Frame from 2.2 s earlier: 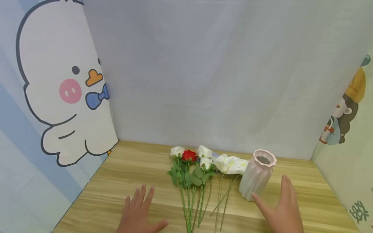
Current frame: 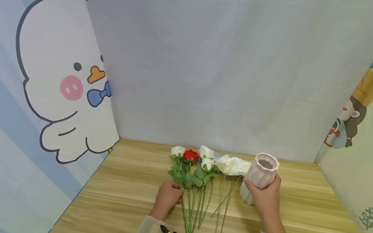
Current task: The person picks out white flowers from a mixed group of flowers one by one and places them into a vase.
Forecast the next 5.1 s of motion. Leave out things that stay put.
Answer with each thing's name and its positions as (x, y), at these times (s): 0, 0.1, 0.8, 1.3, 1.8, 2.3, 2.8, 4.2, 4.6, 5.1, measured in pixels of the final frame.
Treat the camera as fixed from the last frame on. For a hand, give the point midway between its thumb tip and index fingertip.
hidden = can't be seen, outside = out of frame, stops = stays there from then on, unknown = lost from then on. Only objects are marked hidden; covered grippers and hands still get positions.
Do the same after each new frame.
pale pink ribbed vase: (259, 178) (259, 179) (246, 191) (242, 192) stops
large white rose with leafy stem: (178, 151) (178, 151) (169, 139) (157, 135) (144, 134) (140, 126) (129, 129) (154, 115) (161, 116) (163, 113)
left hand: (181, 186) (180, 185) (179, 177) (181, 174) (182, 167) (182, 155) (181, 147) (202, 145) (208, 149) (211, 149)
right hand: (252, 171) (251, 172) (238, 182) (234, 185) stops

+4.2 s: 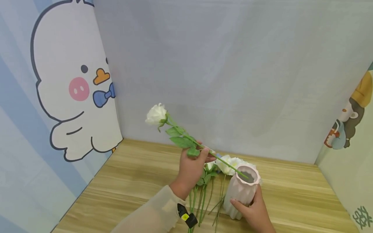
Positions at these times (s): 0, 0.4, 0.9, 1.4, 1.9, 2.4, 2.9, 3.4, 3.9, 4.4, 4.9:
large white rose with leafy stem: (157, 115) (163, 117) (165, 114) (173, 106) (182, 99) (194, 93) (201, 104) (204, 110) (217, 115) (224, 118) (228, 118)
left hand: (203, 144) (209, 148) (211, 148) (215, 146) (218, 144) (224, 145) (228, 152) (230, 158) (232, 164) (233, 163) (230, 167)

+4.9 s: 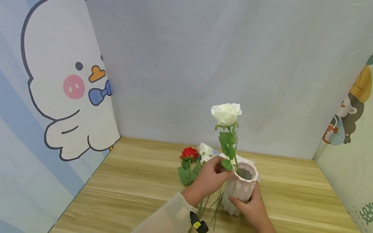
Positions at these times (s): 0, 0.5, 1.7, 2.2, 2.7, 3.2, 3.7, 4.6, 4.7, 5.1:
large white rose with leafy stem: (226, 115) (250, 128) stops
small white rose with thin stem: hidden (206, 160) (206, 160) (206, 160) (206, 160) (206, 160) (206, 161) (206, 161) (206, 160) (200, 153)
left hand: (228, 165) (229, 160) (197, 168) (196, 175) (198, 183) (197, 187) (198, 188) (203, 189) (203, 189) (204, 185)

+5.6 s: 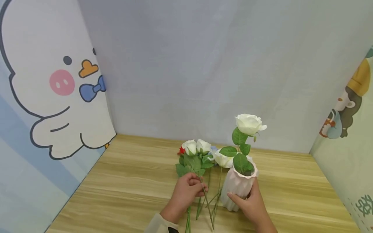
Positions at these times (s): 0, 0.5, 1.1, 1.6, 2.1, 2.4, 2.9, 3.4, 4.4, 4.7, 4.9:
small white rose with thin stem: (190, 148) (183, 144) (168, 136) (162, 128) (153, 127) (145, 134) (144, 131) (169, 128) (182, 135) (183, 133) (184, 132)
left hand: (200, 177) (198, 172) (194, 161) (194, 152) (192, 147) (189, 147) (191, 145) (206, 148) (216, 153) stops

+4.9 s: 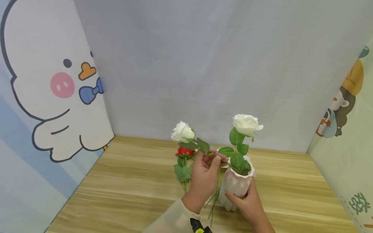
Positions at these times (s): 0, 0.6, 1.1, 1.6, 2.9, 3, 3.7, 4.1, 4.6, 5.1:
small white rose with thin stem: (183, 133) (197, 127) (201, 130) (210, 130) (227, 132) (227, 135) (244, 151) stops
left hand: (214, 152) (221, 153) (223, 156) (224, 156) (227, 158) (227, 159) (209, 157) (197, 162) (192, 178) (191, 182)

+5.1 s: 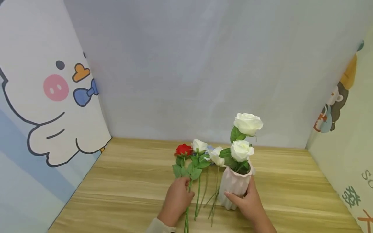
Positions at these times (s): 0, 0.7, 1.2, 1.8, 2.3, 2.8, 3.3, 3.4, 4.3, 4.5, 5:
white rose with long leafy stem: (199, 146) (199, 146) (198, 146) (198, 146) (200, 142) (193, 132) (181, 124) (177, 124) (144, 139) (133, 150) (119, 161)
left hand: (190, 182) (191, 182) (195, 181) (196, 177) (198, 177) (198, 177) (195, 174) (194, 172) (192, 170) (190, 168) (184, 164)

